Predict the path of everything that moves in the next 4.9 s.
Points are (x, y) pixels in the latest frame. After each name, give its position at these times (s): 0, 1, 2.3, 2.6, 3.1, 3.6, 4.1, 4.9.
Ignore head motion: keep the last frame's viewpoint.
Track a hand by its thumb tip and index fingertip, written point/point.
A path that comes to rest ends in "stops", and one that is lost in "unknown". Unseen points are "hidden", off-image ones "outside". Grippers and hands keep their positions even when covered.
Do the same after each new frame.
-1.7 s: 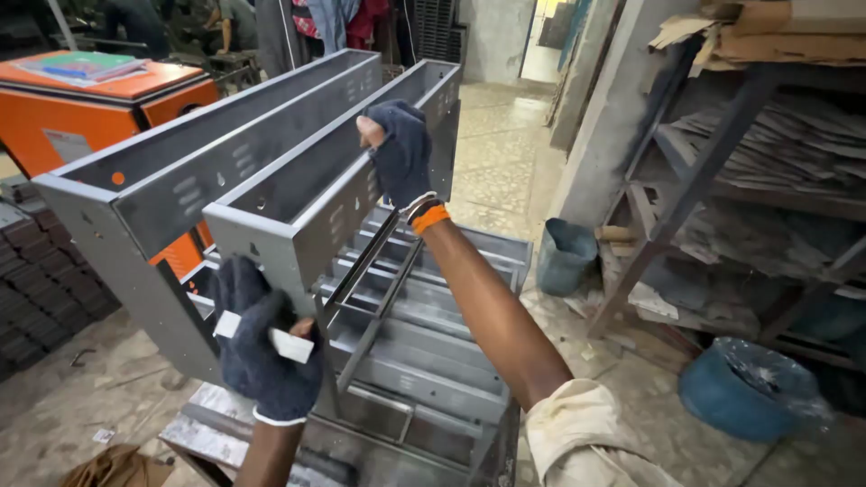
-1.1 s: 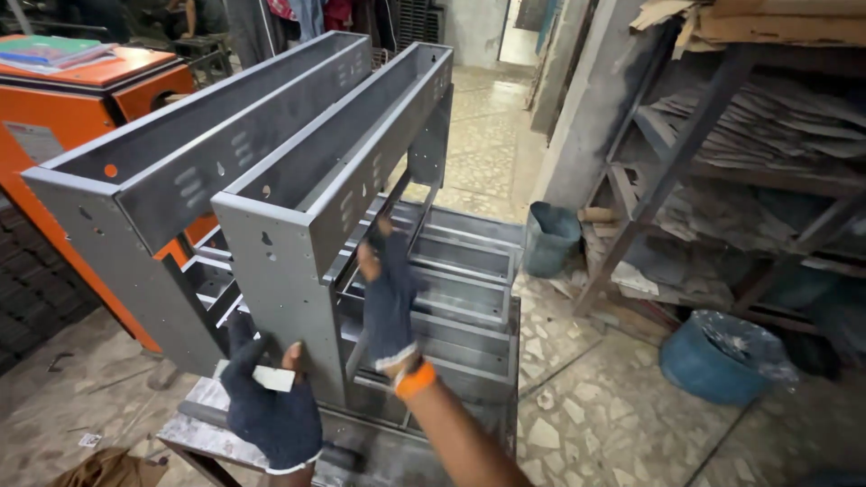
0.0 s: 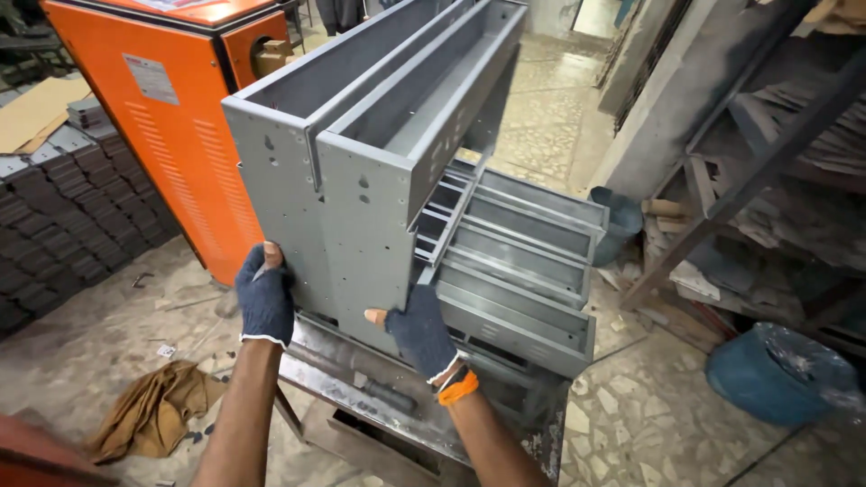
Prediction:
grey sheet-metal frame with vents: (409, 183) (373, 171) (227, 420) stops
grey sheet-metal frame with vents: (291, 156) (249, 153) (191, 352) stops
long flat file with black handle: (349, 377) (349, 377) (349, 377) (346, 384) (277, 413) outside outside outside
small flat metal strip: hidden hidden (286, 336) (278, 443) hidden hidden hidden hidden
left hand: (268, 242)/(285, 256) (236, 229)/(257, 239) (275, 341)/(292, 343) (288, 413)/(305, 424) outside outside outside outside
right hand: (370, 313)/(377, 307) (338, 299)/(340, 282) (374, 382)/(376, 371) (409, 428)/(403, 396) (320, 440)/(310, 420) outside outside outside

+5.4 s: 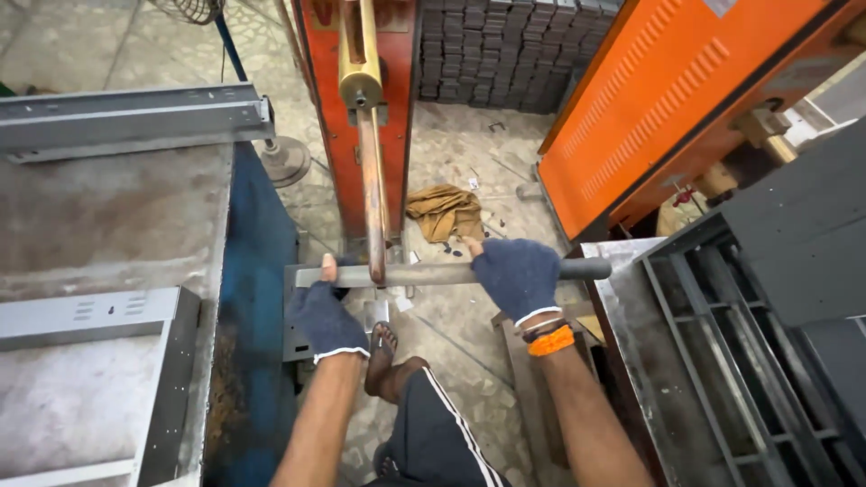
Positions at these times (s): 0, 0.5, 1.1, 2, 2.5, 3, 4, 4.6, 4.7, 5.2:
long flat file with black handle: (447, 273) (441, 278) (398, 265) (310, 326) (577, 335) (632, 308) (639, 305) stops
grey sheet-metal frame with vents: (88, 376) (88, 376) (88, 376) (88, 376) (88, 376) (88, 376) (88, 376) (77, 374) (103, 374) (333, 382)
left hand: (326, 259)/(331, 269) (322, 258)/(327, 266) (274, 256)/(279, 267) (179, 321)/(186, 323) (522, 316)/(524, 322) (608, 307)/(607, 313) (251, 312)/(256, 315) (219, 352)/(195, 359) (247, 350)/(226, 355) (487, 325)/(473, 330)
right hand: (468, 240)/(491, 263) (484, 249)/(504, 265) (465, 240)/(475, 247) (380, 303)/(395, 304) (625, 358)/(632, 383) (651, 344)/(661, 347) (325, 354)/(325, 338) (338, 347)/(343, 338) (336, 350)/(340, 341) (481, 324)/(465, 337)

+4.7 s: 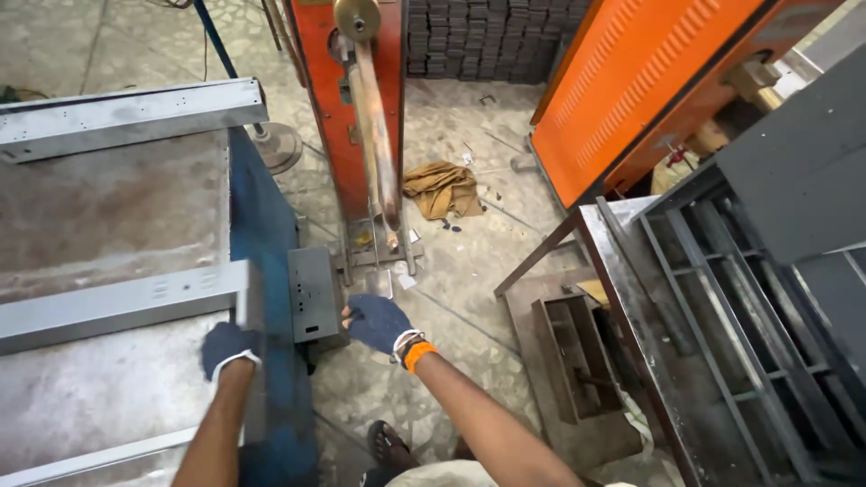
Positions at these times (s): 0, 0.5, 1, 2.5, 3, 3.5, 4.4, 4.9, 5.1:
grey sheet-metal frame with vents: (122, 358) (351, 346) (606, 304) (506, 275) (461, 283) (436, 275) (416, 252) (407, 250) (406, 252)
left hand: (257, 332)/(237, 338) (491, 290)/(478, 296) (534, 278)/(521, 285) (487, 264)/(487, 260) (452, 315)/(457, 290) (344, 251)/(301, 210) (383, 228)/(378, 207) (397, 226)/(382, 205) (396, 228)/(383, 205)
right hand: (346, 322)/(349, 315) (485, 291)/(470, 304) (549, 263)/(551, 283) (482, 221)/(494, 231) (439, 279)/(453, 209) (428, 273)/(447, 204) (420, 271)/(449, 193) stops

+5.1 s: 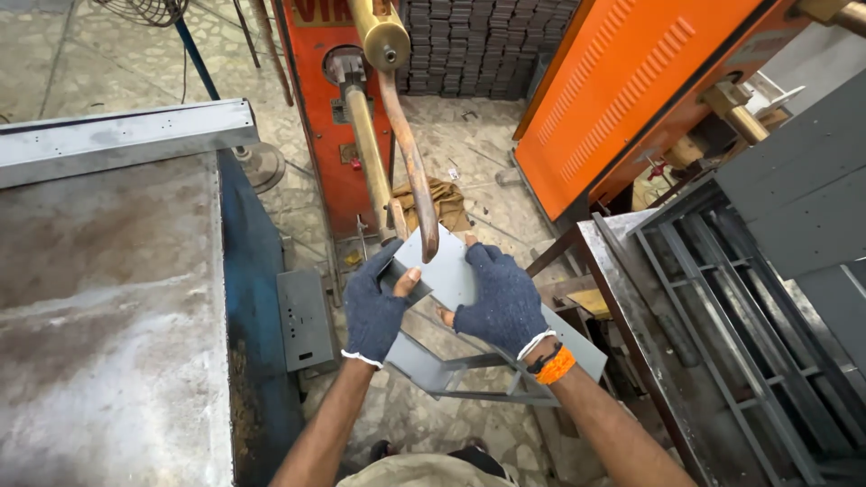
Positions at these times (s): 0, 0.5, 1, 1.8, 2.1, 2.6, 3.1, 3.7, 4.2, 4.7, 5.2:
left hand: (417, 271)/(401, 245) (416, 267)/(395, 242) (407, 271)/(393, 247) (385, 261)/(373, 240) (387, 260)/(377, 239) (389, 262)/(385, 243) (392, 258)/(387, 241) (415, 295)/(386, 244) (420, 277)/(385, 252) (427, 274)/(388, 251) (429, 279)/(389, 253)

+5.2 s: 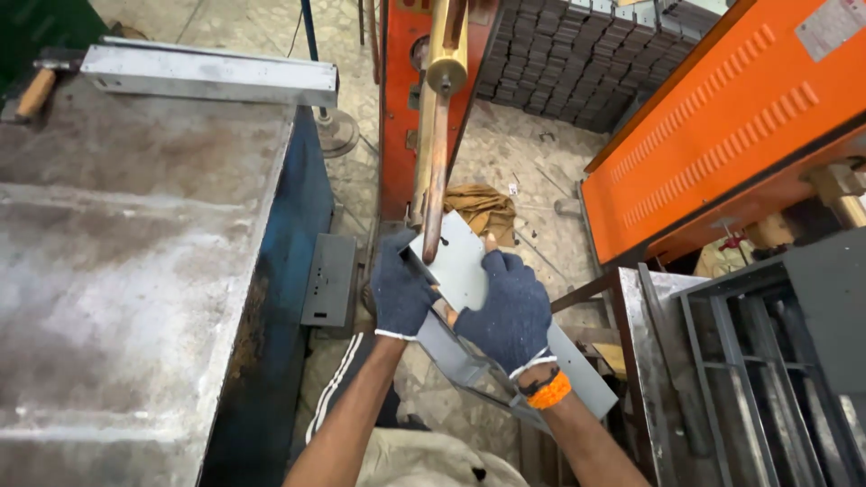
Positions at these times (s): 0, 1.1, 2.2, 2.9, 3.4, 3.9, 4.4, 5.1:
grey sheet-metal frame with vents: (480, 325) (476, 314) (487, 313) (504, 305) (494, 323) (458, 354) (459, 406) (458, 472)
left hand: (445, 278)/(413, 241) (439, 265)/(408, 230) (448, 280)/(418, 229) (461, 294)/(418, 253) (455, 291)/(419, 242) (440, 304)/(426, 247) (421, 360)/(409, 292) (377, 362)/(371, 353)
right hand: (441, 304)/(493, 238) (437, 292)/(492, 228) (458, 302)/(495, 228) (473, 308)/(499, 230) (467, 315)/(498, 243) (438, 330)/(502, 260) (430, 386)/(503, 312) (416, 441)/(482, 361)

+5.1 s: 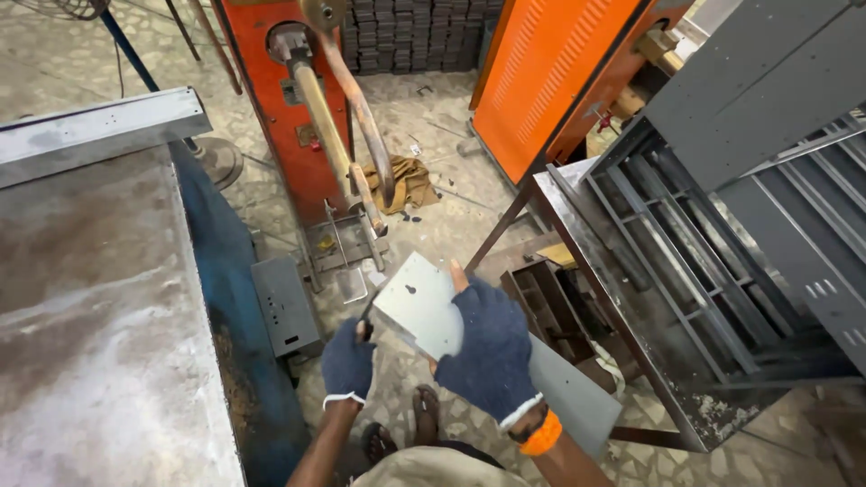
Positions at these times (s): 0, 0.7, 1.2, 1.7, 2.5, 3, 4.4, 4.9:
grey sheet-metal frame with vents: (480, 352) (452, 323) (379, 318) (359, 325) (368, 406) (389, 410) (349, 292) (350, 283)
small flat metal strip: (368, 306) (358, 252) (494, 277) (26, 229) (387, 280) (335, 324) (297, 217) (334, 245)
left hand: (372, 334)/(362, 330) (359, 269)/(363, 276) (478, 308)/(479, 272) (42, 258)/(65, 243) (384, 295)/(382, 325) (341, 340)/(356, 357) (290, 227)/(314, 239) (321, 253)/(328, 259)
right hand: (438, 354)/(459, 260) (547, 328)/(574, 214) (471, 331)/(476, 324) (493, 334)/(505, 306) (476, 355)/(483, 307) (447, 329)/(437, 316) (377, 252)/(372, 193) (383, 237)/(392, 193)

